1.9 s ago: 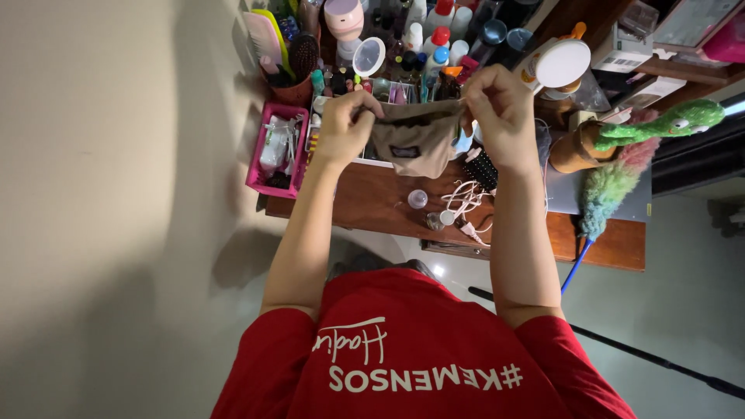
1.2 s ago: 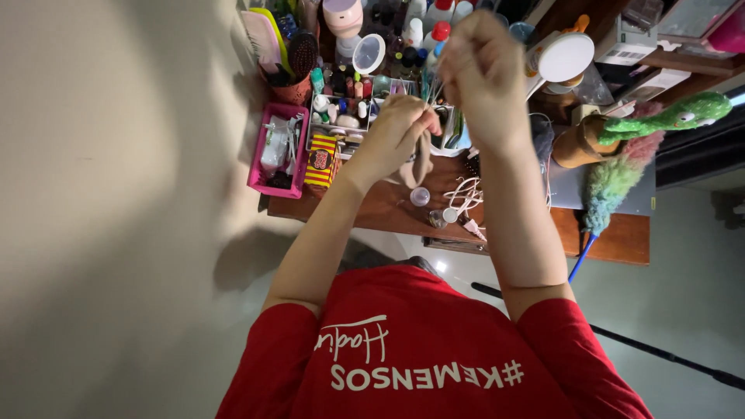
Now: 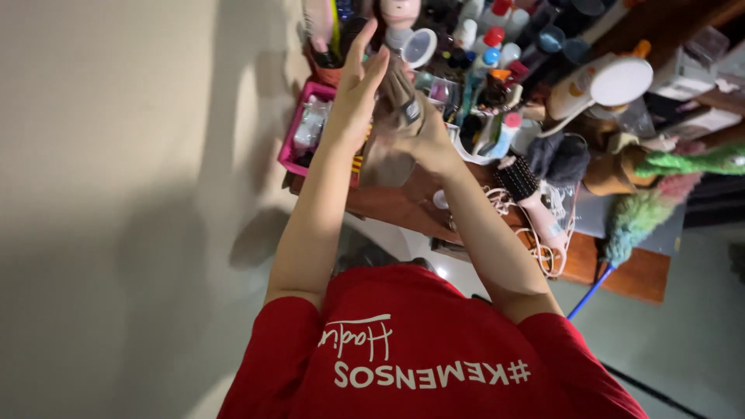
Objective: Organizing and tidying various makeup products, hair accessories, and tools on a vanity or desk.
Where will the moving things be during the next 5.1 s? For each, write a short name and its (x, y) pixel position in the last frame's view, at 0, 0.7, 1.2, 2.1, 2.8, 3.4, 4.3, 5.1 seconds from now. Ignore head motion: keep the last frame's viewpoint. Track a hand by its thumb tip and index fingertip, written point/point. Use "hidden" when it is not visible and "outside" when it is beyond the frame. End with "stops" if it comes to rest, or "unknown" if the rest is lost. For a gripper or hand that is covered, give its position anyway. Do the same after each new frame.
brown cloth pouch: (396, 107) (297, 102) (310, 119) (320, 119) (306, 138) stops
small round clear jar: (441, 199) (441, 199) (441, 199) (441, 199) (441, 199) (436, 207) (406, 191) (404, 186)
small glass bottle with silver cap: (456, 232) (456, 232) (456, 232) (456, 232) (456, 232) (482, 224) (464, 45) (435, 53)
left hand: (377, 51)/(373, 23) (303, 136)/(280, 113) (317, 151)/(290, 125) (329, 136)/(313, 132) (443, 237)/(461, 203) (436, 211)/(439, 202) (400, 191)/(407, 187) (400, 193)/(405, 185)
right hand: (381, 143)/(397, 81) (361, 69)/(356, 58) (455, 79)/(450, 74) (525, 107)/(520, 104) (479, 254)/(501, 224) (486, 225)/(493, 216) (468, 43)/(484, 24) (428, 60)/(430, 41)

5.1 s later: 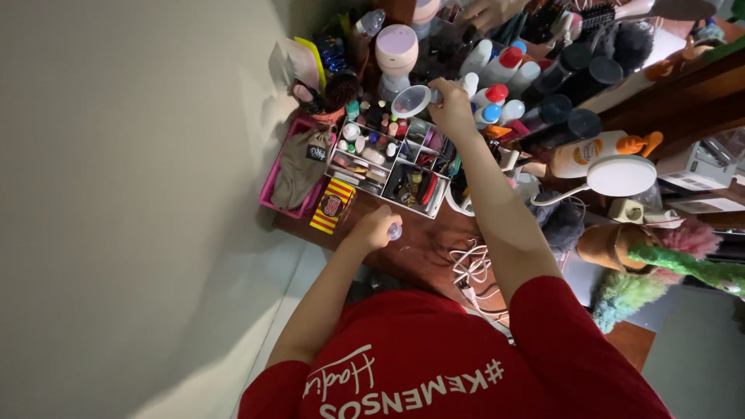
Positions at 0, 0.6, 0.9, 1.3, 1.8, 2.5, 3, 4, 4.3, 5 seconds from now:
small round clear jar: (395, 232) hidden hidden hidden (424, 214) stops
small glass bottle with silver cap: (434, 97) (443, 102) (443, 120) stops
rainbow feather duster with blue handle: (629, 291) (629, 291) (629, 291) (629, 291) (654, 298) (442, 279) (436, 284) (690, 321) (665, 280) (619, 291)
white hair clip: (557, 257) (557, 257) (557, 257) (557, 257) (557, 257) (557, 257) (557, 257) (557, 257) (557, 257) (537, 266)
left hand: (393, 231)/(398, 225) (378, 216)/(380, 210) (378, 214)/(379, 210) (387, 225)/(390, 208) (456, 257)/(455, 241) (410, 252)/(411, 243) (397, 260)/(395, 248) (473, 268)/(470, 253) (468, 268)/(466, 253) (516, 268)/(513, 258)
right hand: (428, 102)/(430, 84) (447, 110)/(441, 87) (471, 162)/(475, 152) (562, 262)/(576, 256) (610, 316)/(629, 321) (469, 316)/(457, 297) (465, 321)/(453, 303) (629, 323)/(654, 326) (603, 283)/(622, 283) (551, 271)/(560, 271)

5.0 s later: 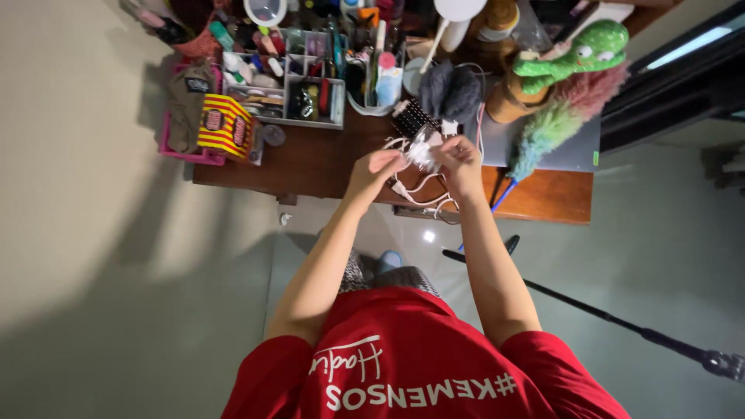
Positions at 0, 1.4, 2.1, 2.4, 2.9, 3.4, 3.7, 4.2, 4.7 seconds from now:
white hair clip: (423, 151) hidden (284, 66) (287, 65) hidden hidden hidden hidden hidden
dark grey fabric hair bow: (449, 91) (449, 91) (449, 91) (449, 91) (449, 91) (427, 110) (427, 106) (183, 44) outside
left hand: (398, 160)/(398, 152) (286, 128)/(286, 119) (290, 131)/(284, 109) (288, 131)/(283, 106) (285, 120)/(277, 97) (303, 127)/(289, 85) (301, 124)/(275, 80) (169, 89)/(167, 76) (59, 93)/(43, 76)
right hand: (436, 151)/(444, 148) (296, 61)/(296, 63) (291, 75)/(299, 74) (293, 80)/(287, 71) (300, 85)/(299, 77) (390, 131)/(398, 126) (399, 109)/(416, 110) (151, 95)/(123, 21) outside

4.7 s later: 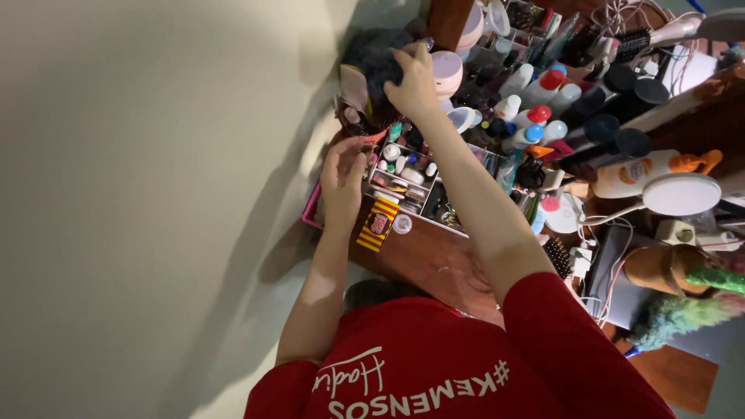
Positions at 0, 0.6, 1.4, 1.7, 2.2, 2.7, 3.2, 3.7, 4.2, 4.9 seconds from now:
pink hot-air brush with cord: (556, 256) (556, 256) (646, 334) (720, 350) (512, 294) (451, 282) (459, 277) stops
left hand: (363, 157)/(358, 141) (512, 212)/(512, 201) (548, 346)/(551, 355) (538, 369)/(536, 371) (541, 395)/(539, 386) (531, 375)/(540, 368) (517, 340)/(519, 348) (513, 284)/(517, 296) (498, 294)/(500, 305) (506, 335)/(501, 323)
right hand: (390, 78)/(396, 51) (515, 242)/(527, 228) (600, 340)/(612, 309) (639, 354)/(649, 339) (501, 301)/(509, 291) (453, 293)/(460, 278) (471, 282)/(474, 272) (565, 328)/(560, 325) (560, 336)/(557, 332) (497, 281)/(504, 277)

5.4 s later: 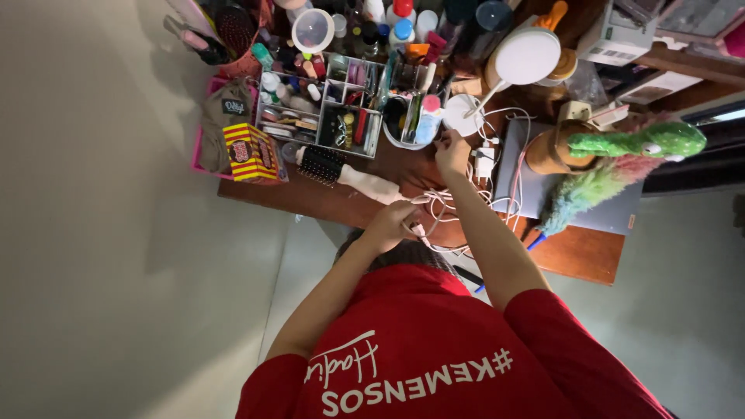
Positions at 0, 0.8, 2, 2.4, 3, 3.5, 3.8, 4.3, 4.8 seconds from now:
left hand: (419, 224)/(417, 217) (417, 222)/(413, 217) (420, 218)/(418, 217) (423, 215)/(423, 213) (440, 186)/(431, 201) (447, 222)/(446, 211) (435, 254)/(432, 251) (444, 167)/(450, 185) (326, 224)/(348, 225)
right hand: (437, 140)/(445, 133) (395, 155)/(394, 149) (364, 166)/(360, 157) (362, 157)/(364, 153) (444, 232)/(436, 212) (490, 172)/(489, 170) (488, 174)/(485, 171) (503, 215)/(498, 209) (502, 216)/(495, 222)

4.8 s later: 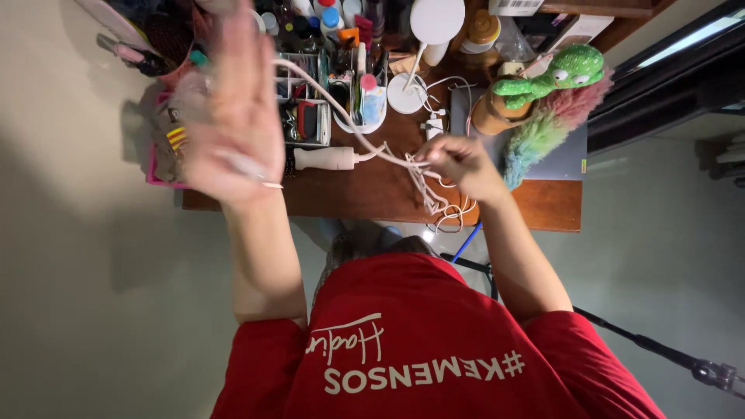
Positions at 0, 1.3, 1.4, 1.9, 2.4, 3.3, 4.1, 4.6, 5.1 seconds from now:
left hand: (193, 127)/(212, 123) (348, 144)/(346, 151) (377, 181)/(400, 149) (361, 163)/(365, 177) (330, 146)/(343, 133) (351, 165)/(359, 172) (355, 182)/(365, 193) (345, 157)/(345, 148) (366, 197)/(383, 150)
right hand: (429, 153)/(424, 160) (378, 166)/(370, 156) (378, 151)/(378, 137) (385, 157)/(378, 154) (356, 199)/(359, 199) (363, 159)/(359, 159) (363, 174)/(348, 133) (340, 231)/(335, 217) (355, 179)/(355, 167)

